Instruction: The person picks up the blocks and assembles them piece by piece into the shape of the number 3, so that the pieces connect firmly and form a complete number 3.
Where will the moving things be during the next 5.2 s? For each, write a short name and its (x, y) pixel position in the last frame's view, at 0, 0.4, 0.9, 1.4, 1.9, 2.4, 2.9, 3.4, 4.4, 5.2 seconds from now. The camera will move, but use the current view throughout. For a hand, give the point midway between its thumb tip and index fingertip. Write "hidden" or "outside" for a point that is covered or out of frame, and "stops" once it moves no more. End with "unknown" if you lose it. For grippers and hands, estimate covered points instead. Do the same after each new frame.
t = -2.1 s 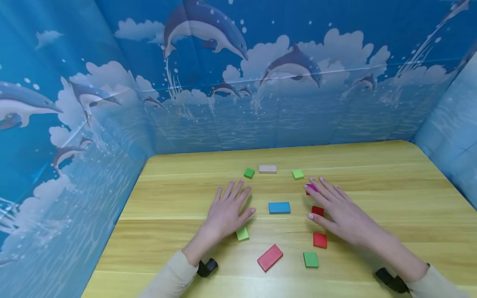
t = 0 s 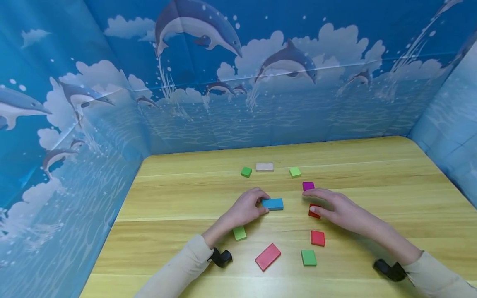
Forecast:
dark red square block: (315, 212) (315, 212) (315, 210) (311, 209) (303, 207) (293, 205) (286, 203) stops
right hand: (314, 202) (317, 204) (320, 212) (317, 210) (308, 208) (299, 205) (291, 204) (290, 205) (301, 212) (317, 235)

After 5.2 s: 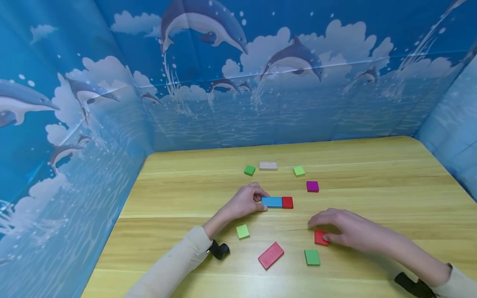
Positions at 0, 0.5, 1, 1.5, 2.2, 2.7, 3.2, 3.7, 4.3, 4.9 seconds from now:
red square block: (321, 238) (322, 238) (321, 237) (310, 228) (301, 220) (295, 216) (292, 218) (291, 217) (291, 215) (290, 212)
right hand: (321, 234) (327, 240) (326, 239) (315, 231) (305, 223) (300, 218) (297, 219) (299, 218) (300, 216) (300, 214)

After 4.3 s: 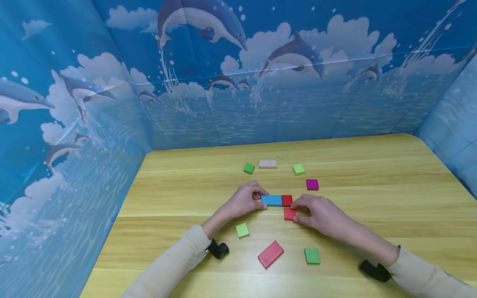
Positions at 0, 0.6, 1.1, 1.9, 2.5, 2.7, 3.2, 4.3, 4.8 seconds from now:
right hand: (300, 215) (299, 213) (298, 212) (299, 211) (309, 204) (314, 199) (320, 186) (320, 186) (313, 187)

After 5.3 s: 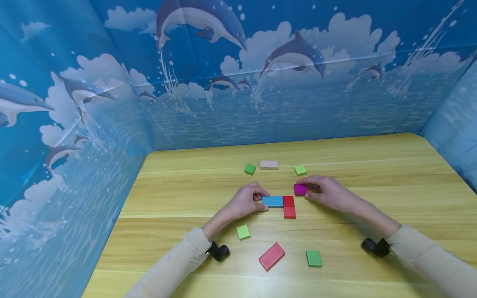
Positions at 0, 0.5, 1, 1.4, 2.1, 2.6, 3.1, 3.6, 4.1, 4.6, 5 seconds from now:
magenta square block: (300, 190) (293, 189) (290, 190) (288, 191) stops
right hand: (309, 190) (302, 190) (298, 191) (297, 192) unknown

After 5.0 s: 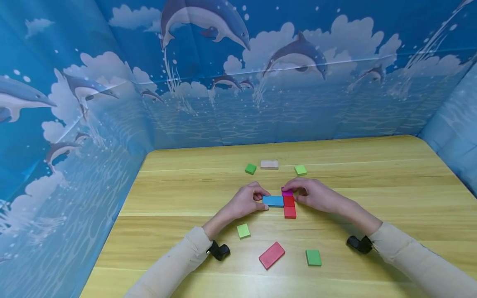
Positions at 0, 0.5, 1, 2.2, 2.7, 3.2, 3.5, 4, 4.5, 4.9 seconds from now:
green square block: (313, 257) (313, 257) (313, 257) (313, 257) (313, 257) (314, 257) (312, 256) (309, 252) (302, 243) (299, 235)
right hand: (295, 194) (301, 194) (308, 202) (314, 238) (319, 253) (319, 258) (316, 259) (315, 254) (309, 245) (306, 236)

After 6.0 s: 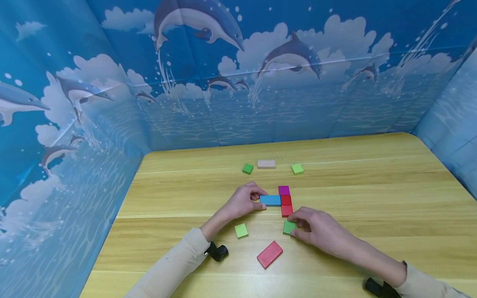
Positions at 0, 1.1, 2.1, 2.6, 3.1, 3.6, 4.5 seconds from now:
right hand: (296, 228) (296, 224) (297, 213) (293, 205) stops

